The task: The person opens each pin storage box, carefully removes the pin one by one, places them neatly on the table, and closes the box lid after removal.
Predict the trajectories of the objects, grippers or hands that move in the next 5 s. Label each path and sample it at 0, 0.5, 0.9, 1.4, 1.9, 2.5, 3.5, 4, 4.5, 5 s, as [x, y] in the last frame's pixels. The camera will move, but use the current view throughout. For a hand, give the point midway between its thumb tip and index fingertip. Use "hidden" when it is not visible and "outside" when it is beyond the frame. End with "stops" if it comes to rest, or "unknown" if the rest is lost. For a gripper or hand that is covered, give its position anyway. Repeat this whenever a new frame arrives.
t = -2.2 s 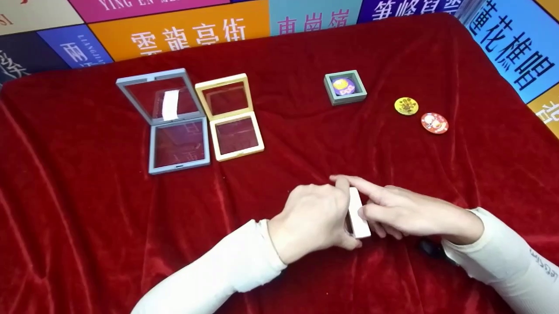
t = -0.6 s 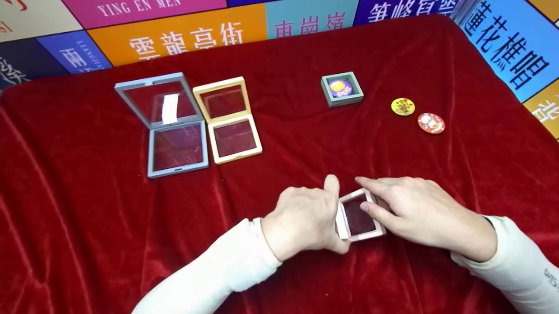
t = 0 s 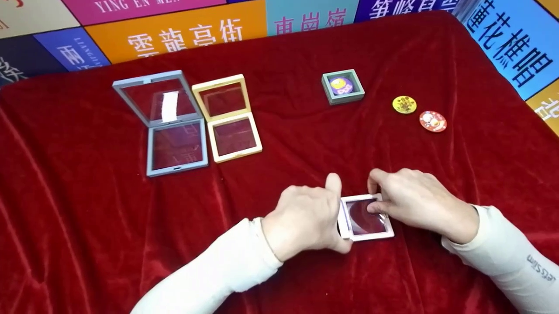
purple round pin with yellow cartoon: hidden hidden hidden [360, 209] [369, 219] [369, 219] [436, 128] [460, 120] [424, 134] [419, 140]
left hand: [341, 217] [352, 216] stops
right hand: [377, 199] [364, 210] [361, 220] [367, 208] [373, 218] [372, 219] [444, 117] [467, 108] [428, 132] [418, 143]

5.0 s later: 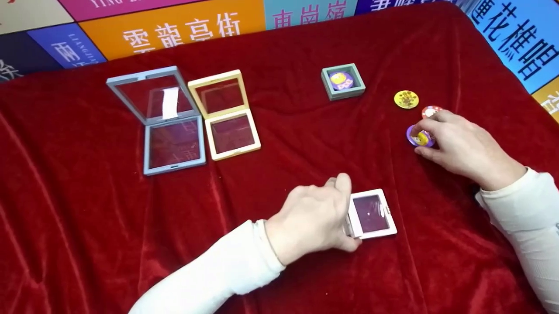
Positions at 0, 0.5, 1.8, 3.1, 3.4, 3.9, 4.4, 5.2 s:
small pale pink hinged display box: [369, 215] [366, 216] [347, 214] [292, 137] [278, 128] [278, 129] [276, 125] [268, 104]
left hand: [351, 216] [350, 215] [349, 238] [300, 161] [290, 154] [306, 179] [303, 170] [293, 145]
right hand: [421, 139] [377, 200] [376, 235] [356, 220] stops

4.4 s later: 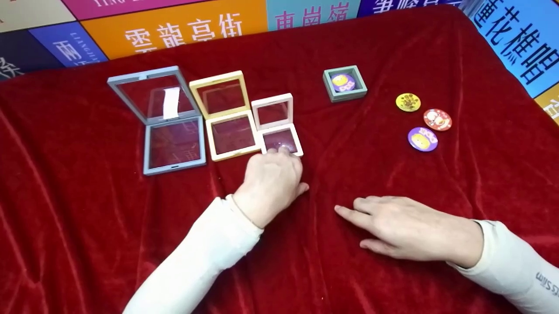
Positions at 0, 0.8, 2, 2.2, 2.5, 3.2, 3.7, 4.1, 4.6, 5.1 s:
small pale pink hinged display box: [277, 126] [269, 105] stops
left hand: [303, 172] [294, 146] [328, 186] unknown
right hand: [356, 222] [356, 223] [356, 223] [356, 223] [356, 223] [355, 222] [353, 160] [349, 77] [341, 81] [342, 82]

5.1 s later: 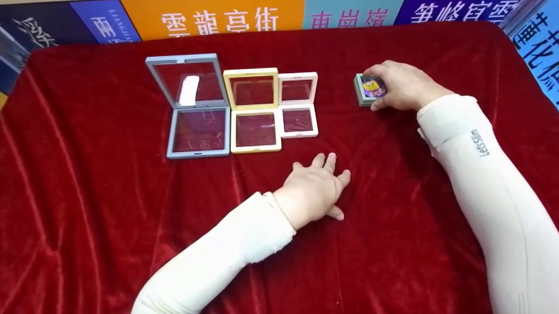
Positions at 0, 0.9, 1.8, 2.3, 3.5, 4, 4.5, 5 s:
small green hinged display box: [373, 89] [371, 167] [368, 243] [379, 248] [379, 248] [389, 242] [392, 232] [398, 233]
purple round pin with yellow cartoon: [374, 87] [371, 165] [368, 240] [377, 252] [375, 252] [382, 248] hidden hidden
right hand: [374, 88] [373, 163] [368, 244] [379, 209] [400, 227] [400, 223] [388, 203] [388, 211]

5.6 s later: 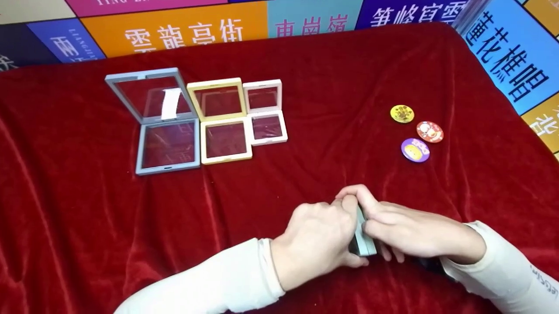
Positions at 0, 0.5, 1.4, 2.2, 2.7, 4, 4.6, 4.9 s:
small green hinged display box: [364, 232] [363, 233] [366, 230] [374, 229] [376, 232] [362, 226] stops
right hand: [353, 211] [351, 210] [365, 204] [398, 216] [406, 222] [369, 229] [377, 230] [368, 226]

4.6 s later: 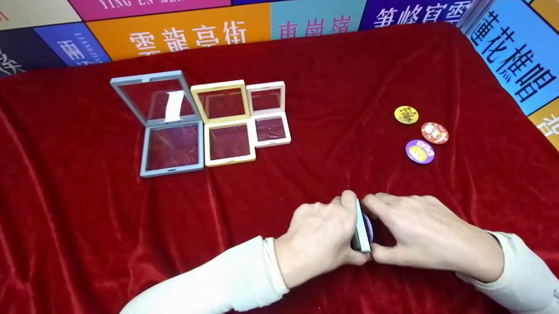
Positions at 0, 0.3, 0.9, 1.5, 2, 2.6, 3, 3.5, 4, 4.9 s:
small green hinged display box: [366, 229] [365, 228] [370, 229] [368, 229] [369, 229] [377, 231] stops
purple round pin with yellow cartoon: [368, 229] [366, 229] [377, 231] [378, 233] [379, 233] [376, 211] [393, 146] [396, 123] [396, 129] [395, 131]
right hand: [381, 232] [372, 228] [384, 227] [384, 232] [387, 232] [379, 206] [392, 145] [399, 122] [398, 127] [384, 185]

